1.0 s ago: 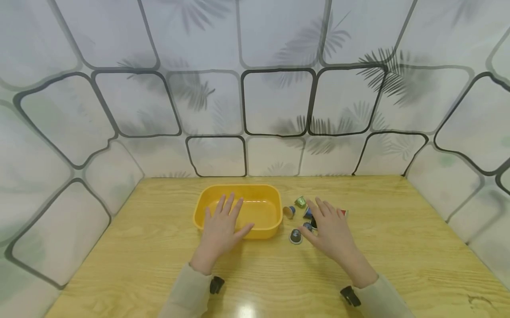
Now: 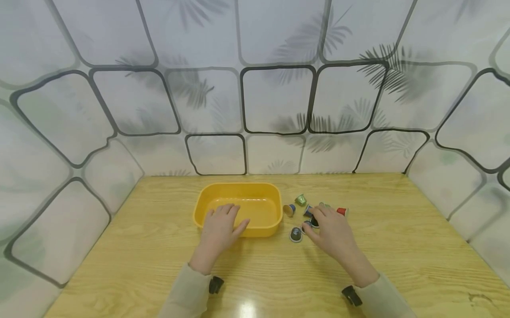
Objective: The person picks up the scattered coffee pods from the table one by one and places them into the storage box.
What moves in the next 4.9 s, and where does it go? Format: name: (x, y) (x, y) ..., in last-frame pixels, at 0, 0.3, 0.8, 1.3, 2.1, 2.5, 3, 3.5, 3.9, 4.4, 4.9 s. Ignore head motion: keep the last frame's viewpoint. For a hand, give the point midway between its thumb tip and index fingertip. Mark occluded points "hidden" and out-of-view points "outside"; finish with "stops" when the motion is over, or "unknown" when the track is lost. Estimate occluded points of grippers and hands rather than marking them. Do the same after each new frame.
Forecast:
left hand: (244, 213) (240, 213) (229, 215) (220, 215) (219, 219) (218, 221) stops
right hand: (306, 218) (308, 218) (311, 220) (312, 221) (312, 219) (313, 219) (320, 215) (326, 212) (333, 209) (340, 207) (343, 206)

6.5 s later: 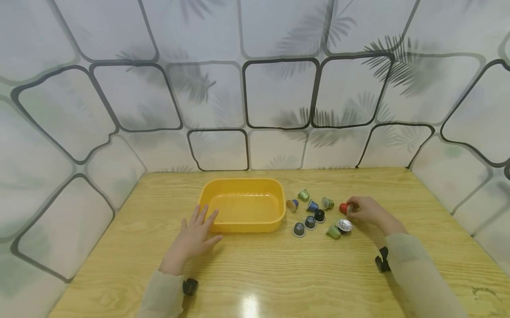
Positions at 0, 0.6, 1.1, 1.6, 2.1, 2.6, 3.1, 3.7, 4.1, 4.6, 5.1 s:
red coffee pod: (344, 208) (344, 207) (344, 206) (342, 202) (338, 196) (328, 193) (311, 193) (296, 192) (287, 194) (275, 197) (262, 201)
left hand: (220, 222) (221, 219) (216, 211) unknown
right hand: (346, 210) (343, 209) (345, 206) (343, 202) (339, 198) (328, 195) (311, 194) (297, 194) (287, 194) (276, 197) (263, 201)

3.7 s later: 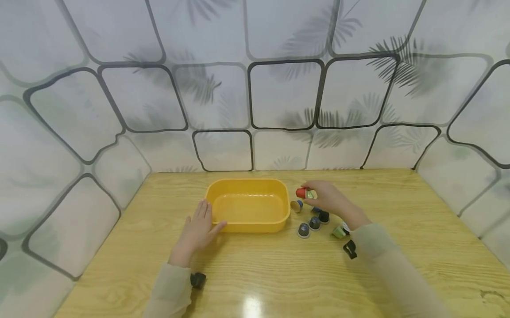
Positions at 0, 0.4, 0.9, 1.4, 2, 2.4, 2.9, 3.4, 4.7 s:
red coffee pod: (301, 193) (292, 194) (280, 197) (267, 201) (257, 204) (252, 206) (245, 204) (238, 201) (226, 180)
right hand: (301, 195) (291, 195) (281, 198) (268, 202) (258, 205) (252, 207) (245, 205) (239, 202) (227, 182)

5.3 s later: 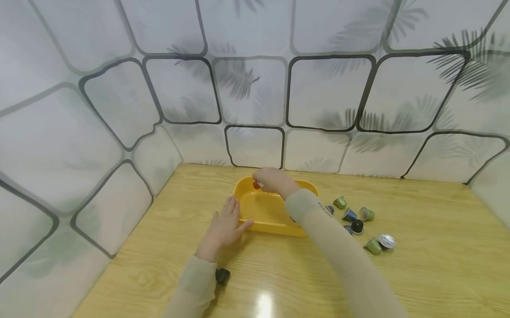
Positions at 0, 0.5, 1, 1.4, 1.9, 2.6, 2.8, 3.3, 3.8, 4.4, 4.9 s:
red coffee pod: (257, 185) (255, 188) (254, 191) stops
right hand: (260, 186) (258, 186) (257, 190) (256, 193) (256, 194) (255, 195) (255, 195) (253, 194) (253, 194) (255, 194) (254, 189)

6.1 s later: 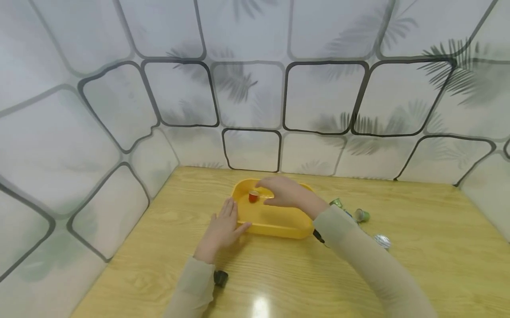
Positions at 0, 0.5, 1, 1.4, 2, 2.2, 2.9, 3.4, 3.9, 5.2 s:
right hand: (259, 195) (271, 195) (281, 199) (289, 203) (295, 206) (298, 206) (313, 210) (327, 215) (337, 218) (365, 220)

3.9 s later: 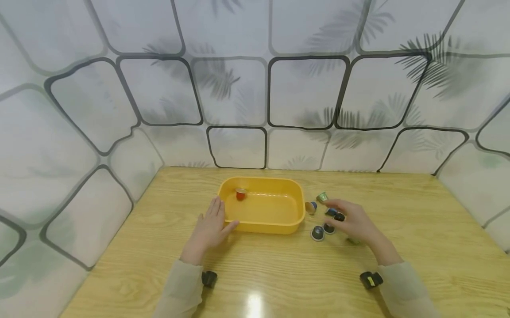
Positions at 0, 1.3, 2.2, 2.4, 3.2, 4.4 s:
right hand: (323, 212) (349, 213) (356, 220) (359, 221) (361, 227) (362, 236)

